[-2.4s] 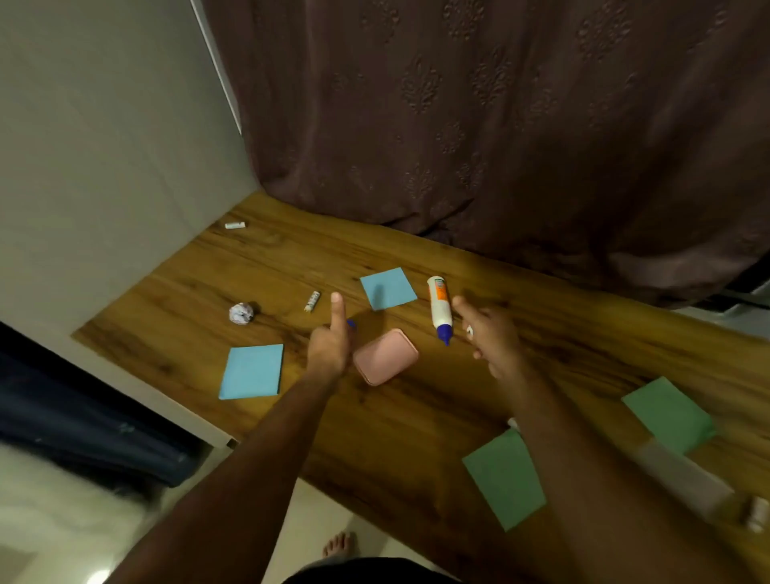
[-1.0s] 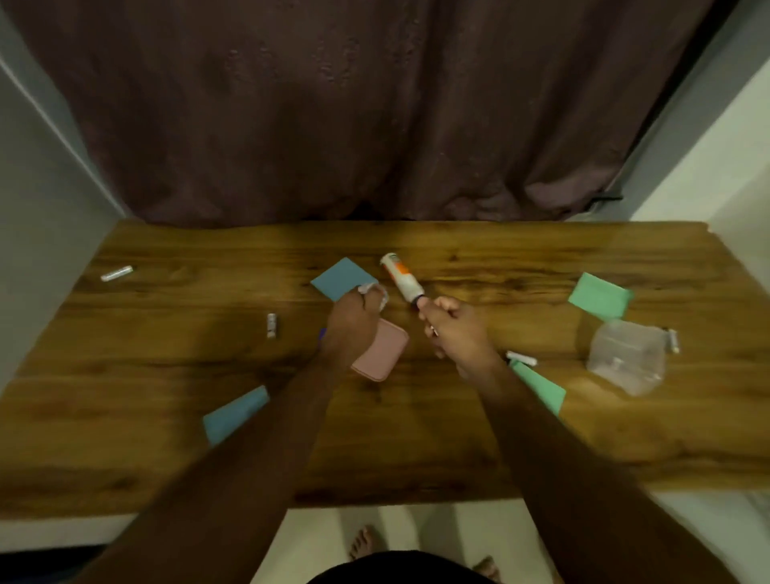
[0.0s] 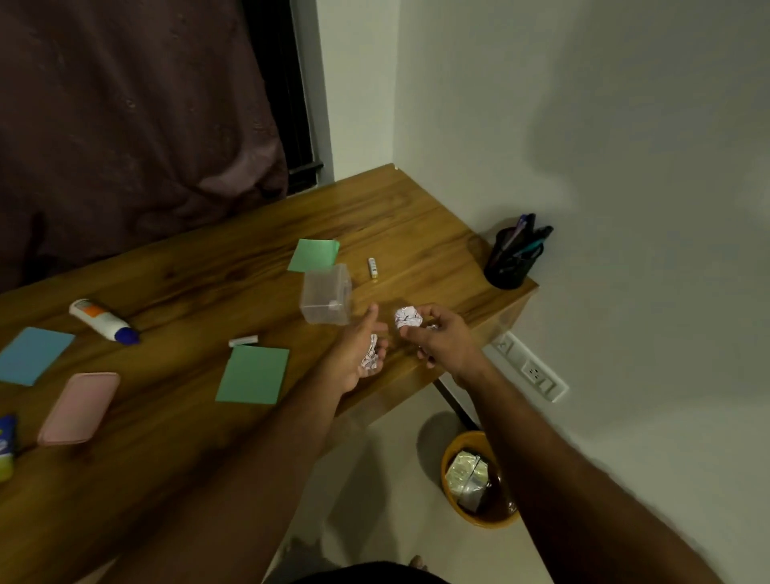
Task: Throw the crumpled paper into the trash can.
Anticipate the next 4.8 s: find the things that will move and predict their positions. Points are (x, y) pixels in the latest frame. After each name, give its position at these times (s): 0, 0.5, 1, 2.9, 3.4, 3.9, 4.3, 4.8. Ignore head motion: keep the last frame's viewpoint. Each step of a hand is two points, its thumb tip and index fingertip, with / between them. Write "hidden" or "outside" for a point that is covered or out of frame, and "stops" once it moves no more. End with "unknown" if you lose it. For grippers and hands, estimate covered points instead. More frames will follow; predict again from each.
crumpled paper ball: (371, 353) (411, 266) (399, 221) (389, 249) stops
crumpled paper ball: (408, 317) (440, 260) (429, 232) stops
small white battery: (373, 267) hidden hidden (369, 262) (227, 260) (238, 289) stops
clear plastic container: (326, 294) (326, 294) hidden hidden hidden (243, 283) stops
left hand: (377, 305)/(391, 328) (413, 260)/(408, 249) (414, 233)/(405, 224) unknown
right hand: (399, 328)/(407, 317) (431, 262)/(442, 263) (424, 235)/(440, 233) (367, 257)/(381, 259) (239, 254)/(241, 256) (218, 245)/(227, 251) (237, 330)/(243, 327) (238, 337)/(242, 340)

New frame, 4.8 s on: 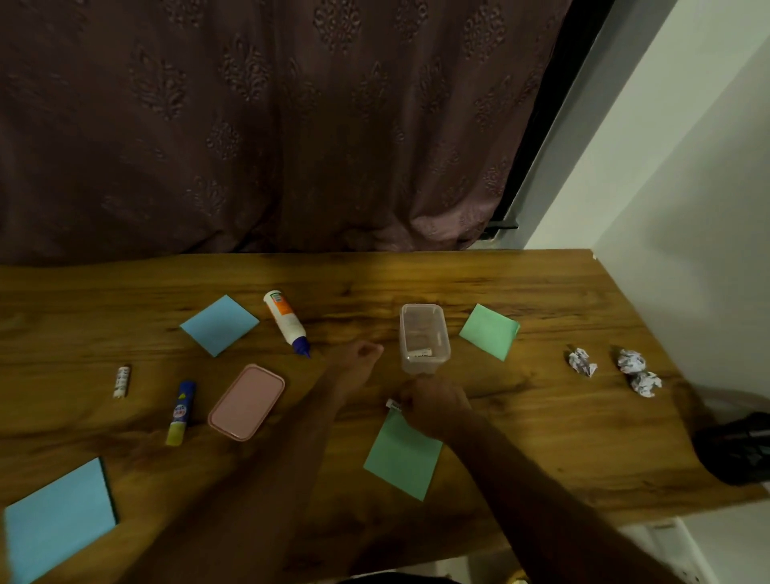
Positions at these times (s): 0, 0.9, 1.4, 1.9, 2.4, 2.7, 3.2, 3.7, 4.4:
small white battery: (122, 380) (122, 380) (122, 380) (104, 376) (86, 372) (76, 369) (94, 379) (186, 330) hidden
small white battery: hidden outside outside outside outside outside outside (102, 295) (384, 307)
left hand: (380, 344)/(378, 347) (368, 344)/(372, 352) (324, 342)/(323, 342) (110, 365)/(123, 365) outside outside outside (97, 303)/(102, 288) (383, 311)/(384, 296)
right hand: (402, 399)/(401, 399) (429, 325)/(430, 319) (335, 331)/(339, 328) (183, 366)/(198, 367) (81, 378)/(113, 352) (64, 381)/(65, 366) (87, 370)/(76, 362) (182, 328)/(175, 316) (426, 329)/(419, 328)

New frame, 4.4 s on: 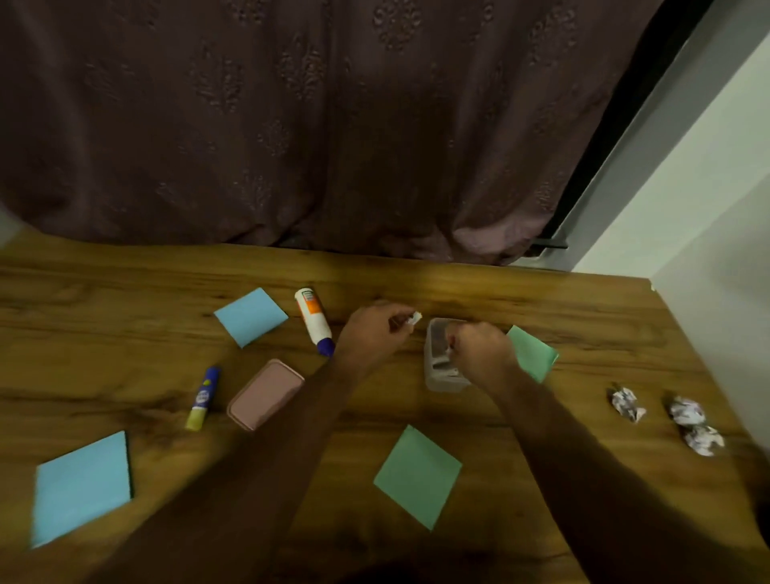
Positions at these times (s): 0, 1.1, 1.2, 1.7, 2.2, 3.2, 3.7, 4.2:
clear plastic container: (445, 356) (445, 356) (445, 356) (445, 356) (445, 356) (450, 379) stops
pink container lid: (265, 394) (265, 394) (265, 394) (279, 388) (367, 339) (454, 346) (451, 348) (448, 348)
left hand: (411, 323)/(415, 307) (368, 322)/(364, 317) (323, 336)/(320, 334) (292, 413)/(264, 368) (367, 318)/(379, 334) (439, 331)/(426, 328) (429, 316)/(423, 342) (430, 304)/(425, 322)
right hand: (455, 346)/(448, 344) (412, 326)/(412, 325) (375, 332)/(377, 329) (319, 379)/(318, 371) (396, 319)/(387, 329) (471, 347)/(471, 333) (478, 320)/(474, 333) (469, 311)/(467, 328)

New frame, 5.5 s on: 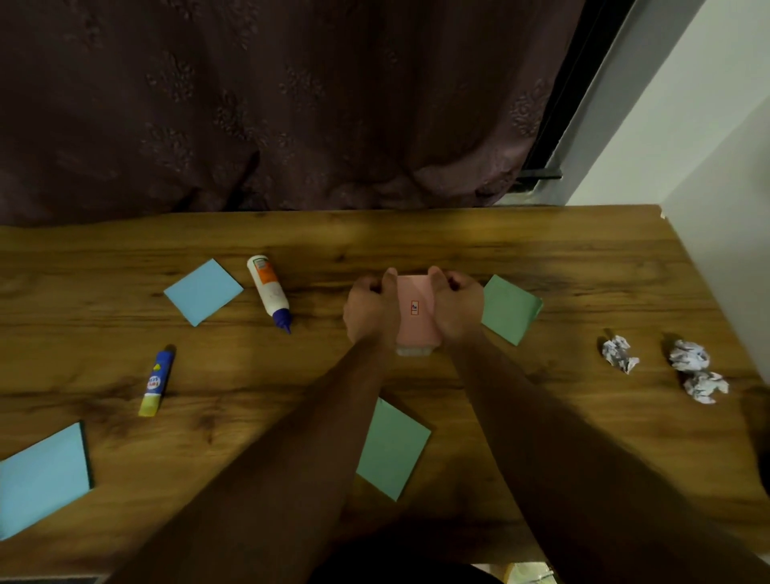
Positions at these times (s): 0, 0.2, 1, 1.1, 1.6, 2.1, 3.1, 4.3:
left hand: (389, 266)/(389, 287) (389, 266)/(390, 284) (417, 453)/(423, 472) (431, 517)/(442, 543) (401, 566)/(431, 573) (378, 545)/(415, 513) outside outside
right hand: (436, 268)/(430, 281) (434, 269)/(429, 287) (478, 444)/(470, 465) (495, 494)/(480, 517) (538, 573)/(499, 581) (632, 542)/(559, 517) outside outside

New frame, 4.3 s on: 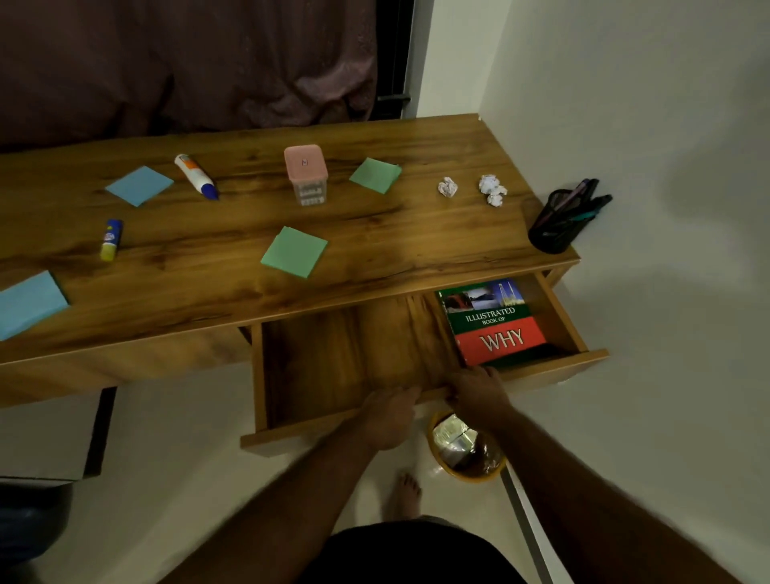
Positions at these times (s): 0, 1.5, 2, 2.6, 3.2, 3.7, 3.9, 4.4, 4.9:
clear plastic container: (310, 190) (312, 189) (332, 195) (423, 334) (441, 370) (457, 378) (459, 378) hidden hidden
pink container lid: (304, 164) (304, 160) (325, 162) (426, 297) (439, 361) (455, 371) stops
wooden desk drawer: (427, 393) (395, 395) (395, 395) (395, 395) (395, 395) (395, 395) (395, 395) (411, 406) (415, 381)
left hand: (412, 405)/(416, 382) (294, 162)/(293, 170) (317, 179)/(315, 173) (413, 312)/(414, 302) (413, 354)/(421, 351) (432, 358)/(440, 358) (445, 348)/(443, 337) (446, 415)/(439, 355) (443, 383)/(428, 319)
right hand: (447, 394)/(441, 383) (321, 151)/(326, 153) (342, 171)/(338, 171) (442, 311)/(437, 308) (468, 349)/(465, 348) (470, 355)/(464, 346) (471, 343)/(471, 334) (470, 403)/(463, 342) (458, 372)/(456, 307)

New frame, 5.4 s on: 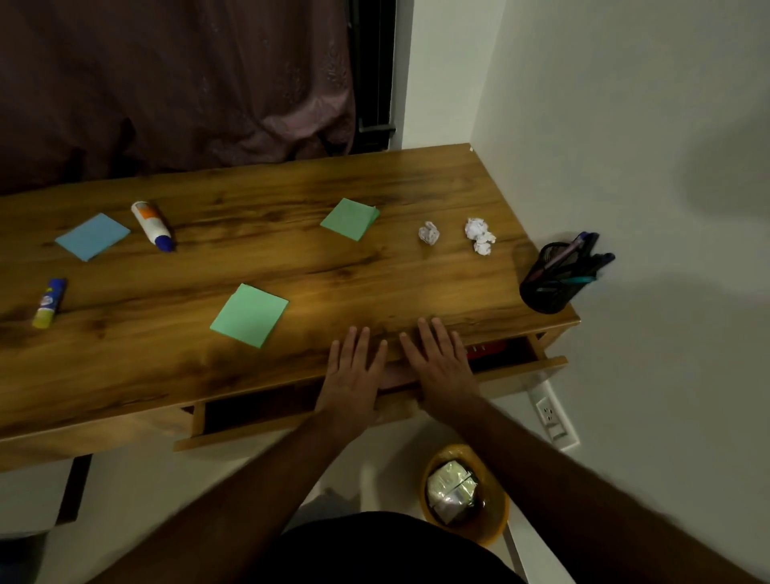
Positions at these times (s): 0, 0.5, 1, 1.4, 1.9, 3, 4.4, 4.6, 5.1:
crumpled paper ball: (428, 232) (428, 232) (428, 232) (428, 232) (428, 232) (428, 232) (427, 378) (453, 419) (492, 487)
crumpled paper ball: (476, 229) (476, 229) (476, 229) (476, 229) (476, 229) (401, 235) hidden hidden hidden
crumpled paper ball: (484, 243) (484, 243) (484, 243) (484, 243) (486, 235) (471, 229) hidden hidden (517, 512)
wooden desk drawer: (383, 403) (387, 380) (385, 371) stops
left hand: (384, 409)/(382, 336) (377, 371)/(383, 305) (376, 362)/(381, 306) (394, 330)/(379, 310) (427, 246)/(411, 228) (417, 198)/(413, 207) (448, 365)/(452, 362) (489, 404)/(476, 408) (521, 465)/(511, 477)
right hand: (417, 391)/(405, 329) (409, 374)/(401, 323) (405, 355)/(396, 316) (388, 361)/(396, 320) (469, 227)/(489, 221) (471, 222)/(475, 209) (470, 359)/(448, 383) (491, 404)/(467, 430) (529, 500)/(518, 499)

